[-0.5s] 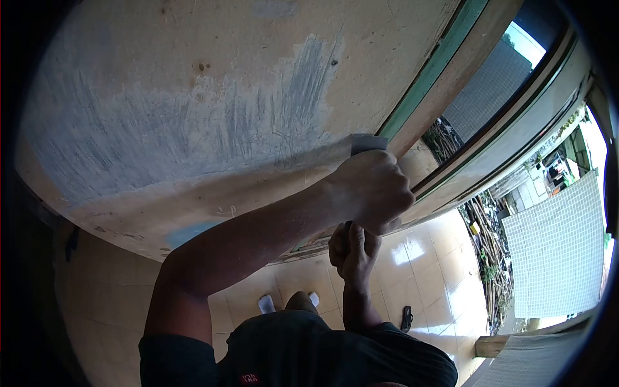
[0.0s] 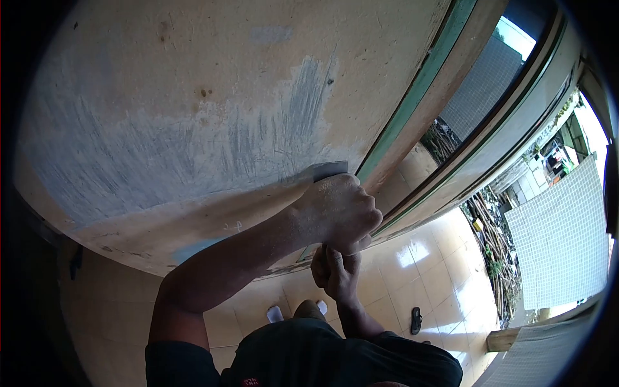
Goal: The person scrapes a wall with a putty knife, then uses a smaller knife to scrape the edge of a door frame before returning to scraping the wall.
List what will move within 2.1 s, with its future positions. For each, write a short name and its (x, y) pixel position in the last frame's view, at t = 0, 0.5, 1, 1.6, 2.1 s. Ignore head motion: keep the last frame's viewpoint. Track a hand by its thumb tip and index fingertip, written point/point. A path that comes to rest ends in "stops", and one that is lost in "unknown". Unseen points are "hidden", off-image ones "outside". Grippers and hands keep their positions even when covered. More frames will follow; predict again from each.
black-handled putty knife: (331, 172) (341, 161) (339, 160) (340, 157) (351, 143)
left hand: (354, 229)/(345, 224) (362, 224)/(350, 218) (357, 225)/(343, 217) (359, 220)/(350, 215) (366, 206)/(354, 204)
right hand: (332, 249)/(322, 250) (344, 241)/(333, 244) (339, 240)/(329, 242) (335, 239)/(322, 242) (340, 226)/(330, 232)

